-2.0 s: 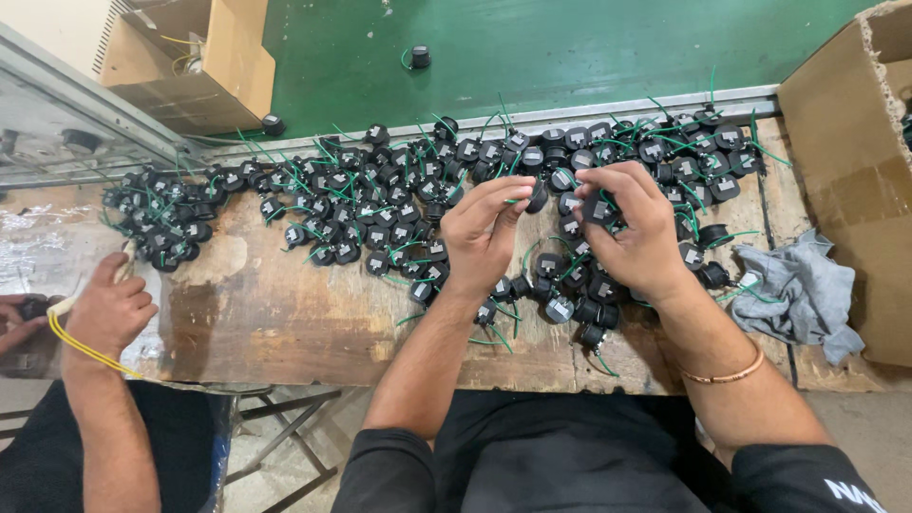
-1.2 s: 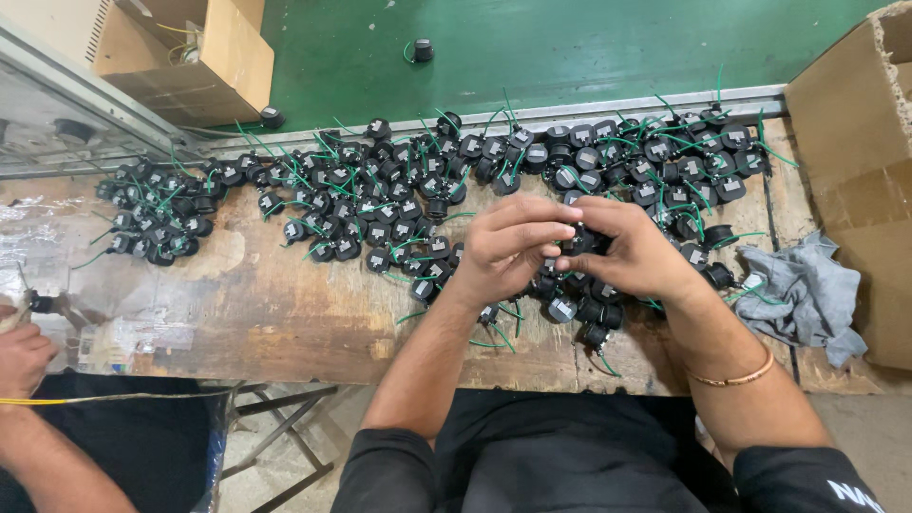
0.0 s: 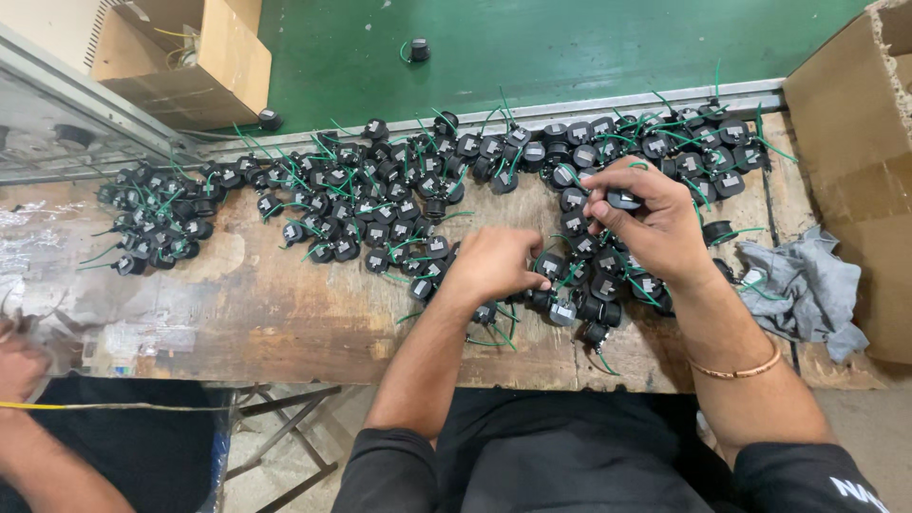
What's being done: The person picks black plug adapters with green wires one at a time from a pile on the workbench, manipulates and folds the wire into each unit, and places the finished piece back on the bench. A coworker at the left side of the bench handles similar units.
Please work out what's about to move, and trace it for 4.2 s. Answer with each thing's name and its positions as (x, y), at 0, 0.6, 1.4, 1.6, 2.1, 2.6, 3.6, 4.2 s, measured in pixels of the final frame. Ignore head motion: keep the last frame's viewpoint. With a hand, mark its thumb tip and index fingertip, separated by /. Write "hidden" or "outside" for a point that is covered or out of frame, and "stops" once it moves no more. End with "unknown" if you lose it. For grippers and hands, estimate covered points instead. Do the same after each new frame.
black plug adapter with green wire: (624, 200) (598, 208) (612, 201) (612, 200) hidden hidden hidden hidden
black plug adapter with green wire: hidden hidden hidden hidden (559, 250) (561, 241) (643, 208) (572, 265)
left hand: (544, 286)/(529, 256) (540, 211)/(538, 201) (543, 256)/(515, 228) (522, 229)/(513, 219) (553, 226)/(569, 215) (567, 231)/(544, 221) (550, 242)/(553, 234) (537, 216)/(524, 203)
right hand: (592, 204)/(585, 186) (565, 238)/(565, 189) (578, 220)/(578, 182) (577, 220)/(577, 182) (547, 278)/(540, 231) (554, 255)/(559, 226) (585, 212)/(616, 199) (538, 296)/(535, 244)

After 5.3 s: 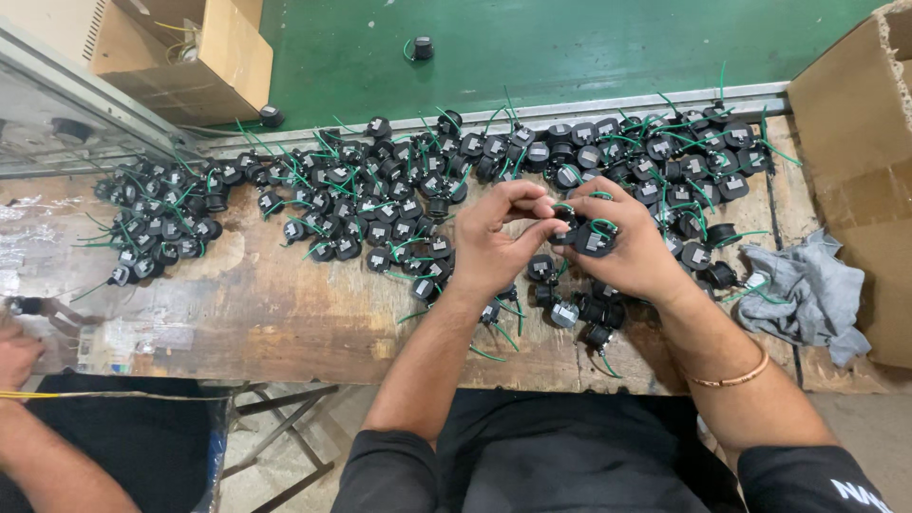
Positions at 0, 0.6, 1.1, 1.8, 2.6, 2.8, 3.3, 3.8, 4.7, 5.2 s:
black plug adapter with green wire: (596, 239) (628, 220) (671, 193) (599, 227) (622, 223) (624, 222) (687, 138) (680, 136) (637, 206) (638, 215)
black plug adapter with green wire: (564, 227) (591, 210) (637, 177) (557, 215) (580, 207) (584, 204) (657, 155) (644, 155) (615, 162) (617, 171)
black plug adapter with green wire: (540, 266) (540, 266) (542, 262) (546, 256) (558, 236) (563, 237) (650, 187) (640, 189) (585, 192) (576, 192)
black plug adapter with green wire: (543, 295) (543, 295) (543, 295) (543, 295) (543, 295) (543, 295) (543, 295) (560, 246) (577, 222) (573, 225)
left hand: (562, 221)/(543, 188) (549, 225)/(552, 203) (538, 272)/(536, 258) (547, 216)/(538, 205) (560, 218)/(543, 210) (556, 216)/(537, 210) (583, 269)/(567, 246) (558, 237)/(566, 226) (565, 234)/(565, 214) (551, 215)/(525, 222)
right hand: (560, 256)/(558, 211) (577, 235)/(589, 195) (618, 198)/(633, 161) (569, 239)/(551, 199) (580, 236)/(571, 187) (578, 236)/(575, 187) (688, 162)/(680, 121) (678, 161)/(674, 118) (601, 219)/(614, 141) (593, 229)/(613, 147)

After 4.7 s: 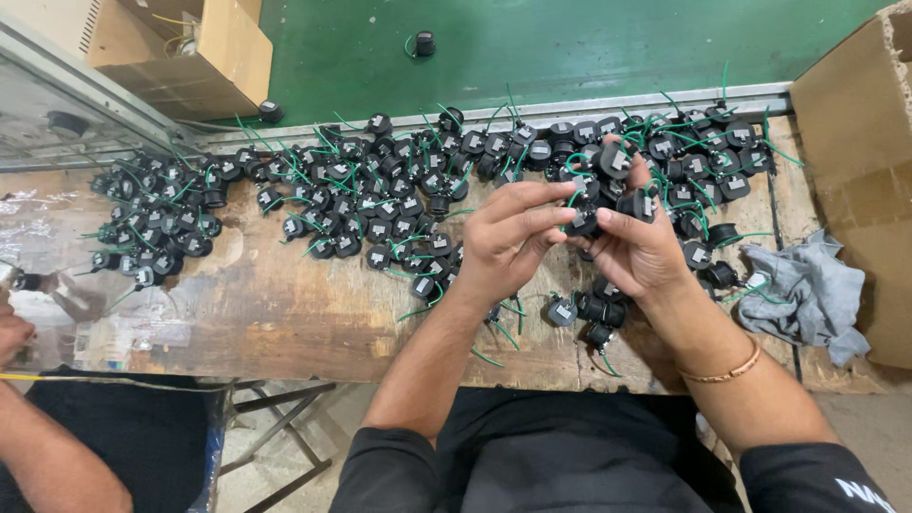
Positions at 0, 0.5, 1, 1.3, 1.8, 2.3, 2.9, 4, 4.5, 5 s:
black plug adapter with green wire: (638, 205) (638, 215) (690, 184) (686, 184) (603, 227) (605, 229) (599, 245) hidden hidden hidden
black plug adapter with green wire: (616, 161) (620, 170) (673, 136) (669, 138) (560, 190) (562, 226) (576, 211) hidden hidden hidden
black plug adapter with green wire: (586, 191) (576, 191) (633, 150) (627, 152) hidden hidden hidden hidden hidden hidden
black plug adapter with green wire: (579, 221) (573, 224) (628, 178) (620, 179) hidden hidden hidden hidden hidden hidden
black plug adapter with green wire: (561, 312) (561, 312) (559, 313) (554, 284) (538, 237) (542, 249) (555, 237) hidden hidden hidden
left hand: (566, 233)/(566, 212) (552, 214)/(525, 220) (543, 340)/(562, 302) (551, 282)/(575, 278) (542, 217)/(541, 200) (541, 211)/(550, 196) (556, 221)/(543, 215) (579, 229)/(590, 198) (579, 261)/(602, 228) (545, 211)/(545, 202)
right hand: (602, 218)/(616, 140) (594, 228)/(614, 146) (658, 177)/(681, 115) (651, 176)/(676, 115) (578, 238)/(562, 168) (575, 246)/(558, 173) (551, 258)/(561, 183) outside (739, 143)/(757, 89) (607, 224)/(625, 124)

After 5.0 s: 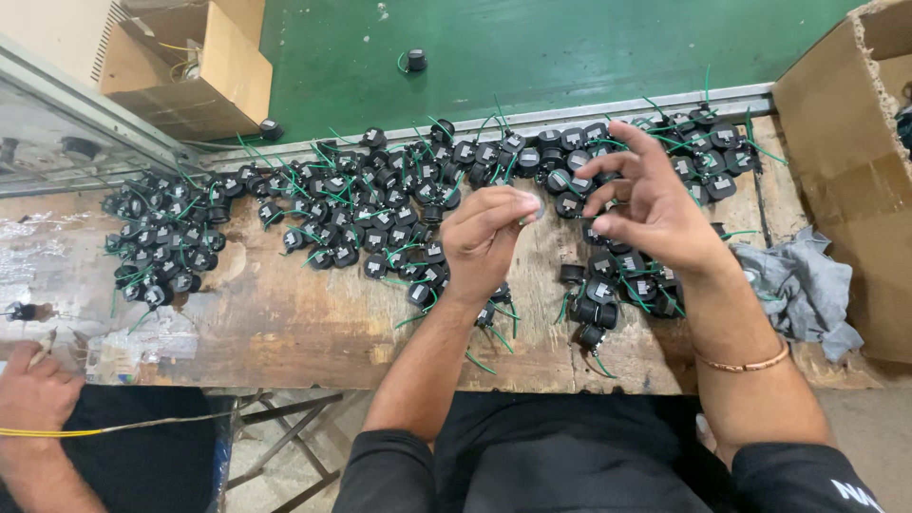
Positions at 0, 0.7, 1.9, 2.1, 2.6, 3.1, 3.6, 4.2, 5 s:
black plug adapter with green wire: (529, 208) (575, 231) (615, 204) hidden hidden hidden hidden hidden hidden
black plug adapter with green wire: (571, 274) (571, 274) (567, 238) (558, 237) (581, 221) (571, 232) (590, 213) hidden hidden
black plug adapter with green wire: (447, 197) (447, 197) (447, 197) (447, 197) (447, 197) (453, 194) (458, 192) (548, 254) (605, 229)
left hand: (535, 216)/(534, 207) (559, 234)/(552, 222) (556, 233)/(563, 212) (545, 223)/(547, 199) (558, 232)/(569, 210) (492, 190)/(480, 188) (453, 185)/(444, 177) (546, 241)/(550, 229) (470, 218)/(473, 204)
right hand: (597, 227)/(610, 129) (570, 258)/(560, 217) (589, 219)/(575, 168) (549, 269)/(534, 212) (564, 250)/(568, 214) (550, 248)/(560, 218) (563, 221)/(554, 197) (540, 279)/(539, 239) (556, 250)/(584, 232)

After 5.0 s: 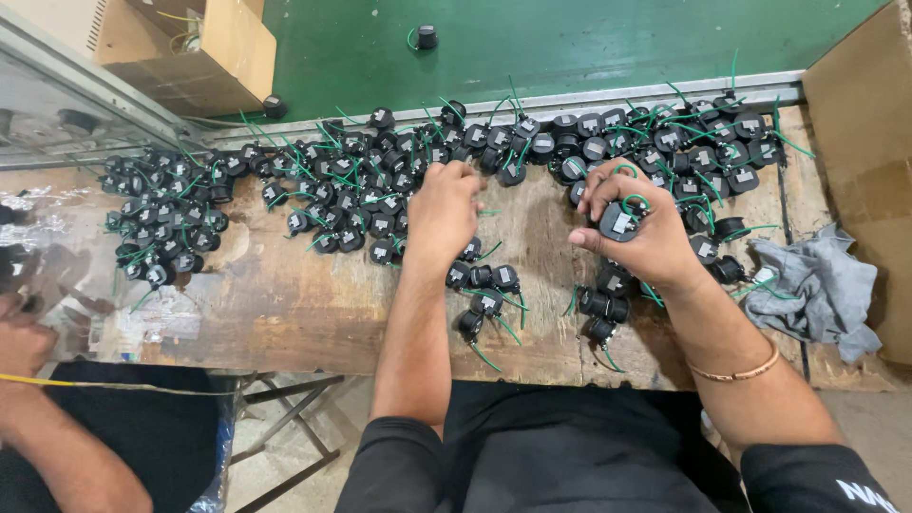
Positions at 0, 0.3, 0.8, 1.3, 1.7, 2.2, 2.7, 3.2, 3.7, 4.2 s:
black plug adapter with green wire: (620, 221) (622, 222) (622, 214) (601, 235) (594, 238) (630, 213) (672, 172) (603, 222) (630, 214) (694, 204)
black plug adapter with green wire: hidden hidden (490, 173) (566, 230) (560, 233) (595, 200) (654, 146) (572, 201) (605, 187) (670, 173)
black plug adapter with green wire: (434, 178) (434, 178) (434, 178) (434, 178) (434, 178) (434, 178) (486, 199) (540, 221) (568, 216) (621, 201)
left hand: (479, 204)/(483, 190) (462, 224)/(472, 215) (483, 174)/(487, 157) (542, 217)/(564, 199) (568, 223)/(542, 212) (468, 160)/(450, 151) (449, 170)/(442, 164) (533, 193)/(537, 183) (563, 221)/(548, 206) (565, 211)/(547, 185)
right hand: (568, 241)/(597, 223) (568, 241)/(600, 223) (571, 230)/(579, 194) (558, 260)/(560, 226) (553, 255)/(555, 221) (584, 224)/(596, 192) (651, 168)/(642, 127) (573, 238)/(568, 177) (582, 232)/(589, 180) (640, 221)/(658, 164)

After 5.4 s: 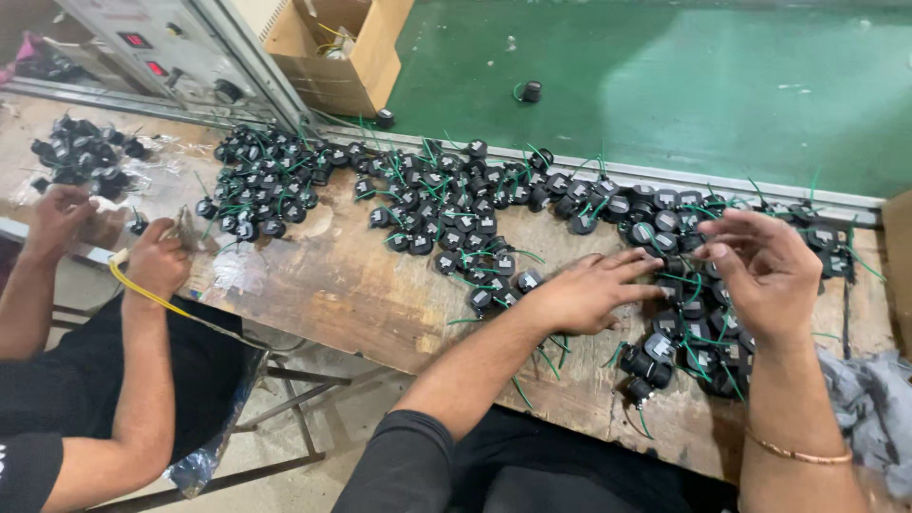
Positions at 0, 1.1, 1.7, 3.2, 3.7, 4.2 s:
black plug adapter with green wire: hidden (604, 236) (688, 248) hidden hidden hidden
black plug adapter with green wire: hidden hidden hidden (616, 255) (695, 234) (678, 238)
left hand: (614, 330)/(668, 289) (608, 219)/(608, 205) (666, 221)/(693, 208) (631, 226)/(644, 214) (666, 226)/(674, 203) (642, 235)/(619, 210)
right hand: (718, 246)/(730, 219) (746, 316)/(738, 256) (660, 284)/(653, 247) (638, 273)/(636, 205) (670, 278)/(683, 222) (649, 252)/(676, 211)

